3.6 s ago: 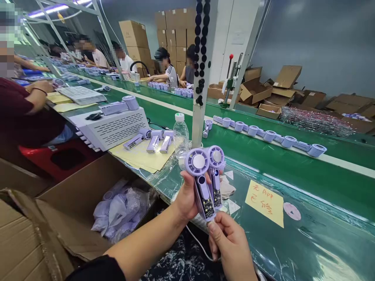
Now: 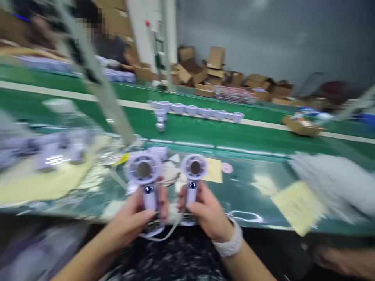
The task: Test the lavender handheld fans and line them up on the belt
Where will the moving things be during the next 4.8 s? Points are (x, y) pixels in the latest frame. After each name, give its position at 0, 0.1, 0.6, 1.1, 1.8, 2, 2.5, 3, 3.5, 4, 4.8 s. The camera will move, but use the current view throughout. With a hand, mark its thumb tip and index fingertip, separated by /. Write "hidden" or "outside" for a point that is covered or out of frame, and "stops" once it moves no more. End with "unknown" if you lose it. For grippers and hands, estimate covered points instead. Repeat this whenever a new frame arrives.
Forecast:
lavender handheld fan: hidden (146, 192) (142, 195) (140, 192) (144, 191) (145, 195) (150, 198) (156, 197) (158, 197) (155, 199) hidden
lavender handheld fan: (192, 186) (188, 185) (181, 189) (184, 187) (181, 188) (181, 191) (184, 190) (192, 197) (192, 193) (189, 193) hidden
right hand: (173, 206)/(176, 187) (179, 204)/(178, 190) (175, 205)/(174, 194) (180, 195)/(177, 193) (176, 194)/(175, 194) (185, 185)/(173, 198) (190, 187)/(179, 193) (198, 187)/(188, 190) (191, 183)/(187, 174) (196, 186)/(185, 177) unknown

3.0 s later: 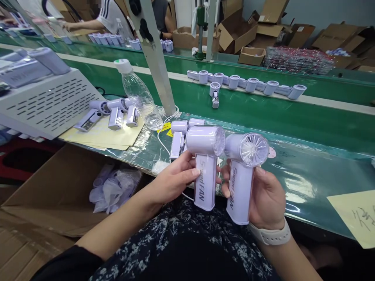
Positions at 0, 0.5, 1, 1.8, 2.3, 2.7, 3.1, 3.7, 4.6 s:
lavender handheld fan: (206, 162) (207, 163) (204, 164) hidden hidden (110, 146) (203, 179) (204, 189) (203, 168)
lavender handheld fan: (243, 172) (237, 168) (234, 167) hidden hidden hidden (253, 180) (244, 193) (261, 156)
left hand: (202, 170)/(208, 156) (203, 169)/(199, 158) (202, 175)/(196, 160) unknown
right hand: (253, 163)/(238, 164) (239, 158)/(232, 149) (245, 163)/(232, 151) unknown

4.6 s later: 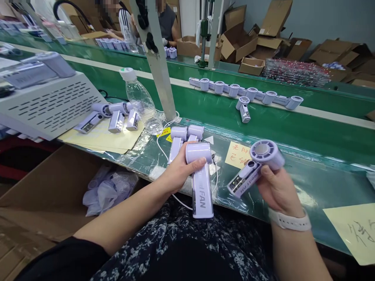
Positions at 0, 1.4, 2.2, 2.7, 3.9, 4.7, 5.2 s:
lavender handheld fan: (200, 176) (210, 177) (203, 177) (202, 176) (208, 182) (255, 176) (249, 192)
lavender handheld fan: (258, 165) (364, 183) stops
lavender handheld fan: (243, 108) (244, 116) (216, 152) (215, 150) (219, 133) stops
left hand: (209, 158)/(199, 145) (211, 168)/(210, 152) (204, 167)/(193, 150) (206, 167)/(195, 151) (199, 178)/(202, 143) (195, 161)/(198, 157) (196, 161)/(198, 159)
right hand: (260, 164)/(258, 151) (239, 132)/(240, 129) (219, 185)/(214, 170) (221, 175)/(213, 171) (212, 196)/(201, 180) (251, 182)/(241, 168) (252, 202)/(230, 176)

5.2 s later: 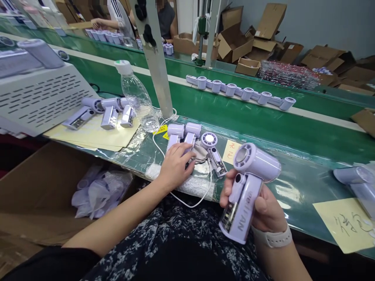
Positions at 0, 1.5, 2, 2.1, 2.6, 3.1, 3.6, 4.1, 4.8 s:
lavender handheld fan: (247, 187) (235, 180) (226, 169) (226, 167) (222, 169) (226, 173) (215, 180) (201, 182) (196, 175)
left hand: (193, 159)/(195, 157) (210, 187)/(215, 172) (195, 180)/(204, 163) (194, 179)/(200, 163) (207, 199)/(192, 166) (214, 219)/(216, 175) (208, 203)/(220, 187) (209, 206)/(211, 186) (209, 197)/(210, 184)
right hand: (250, 196)/(228, 173) (241, 173)/(238, 162) (246, 189)/(237, 156) (248, 185)/(237, 155) (255, 172)/(234, 162) (231, 177)/(239, 157) (223, 181)/(232, 153) (213, 189)/(209, 180) (211, 192)/(203, 184)

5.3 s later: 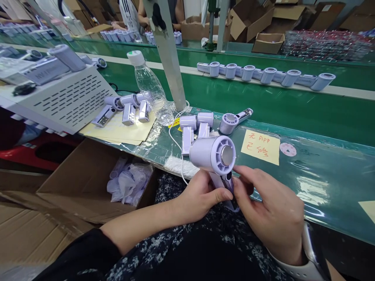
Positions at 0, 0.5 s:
right hand: (236, 177)/(231, 172) (235, 177)/(231, 181)

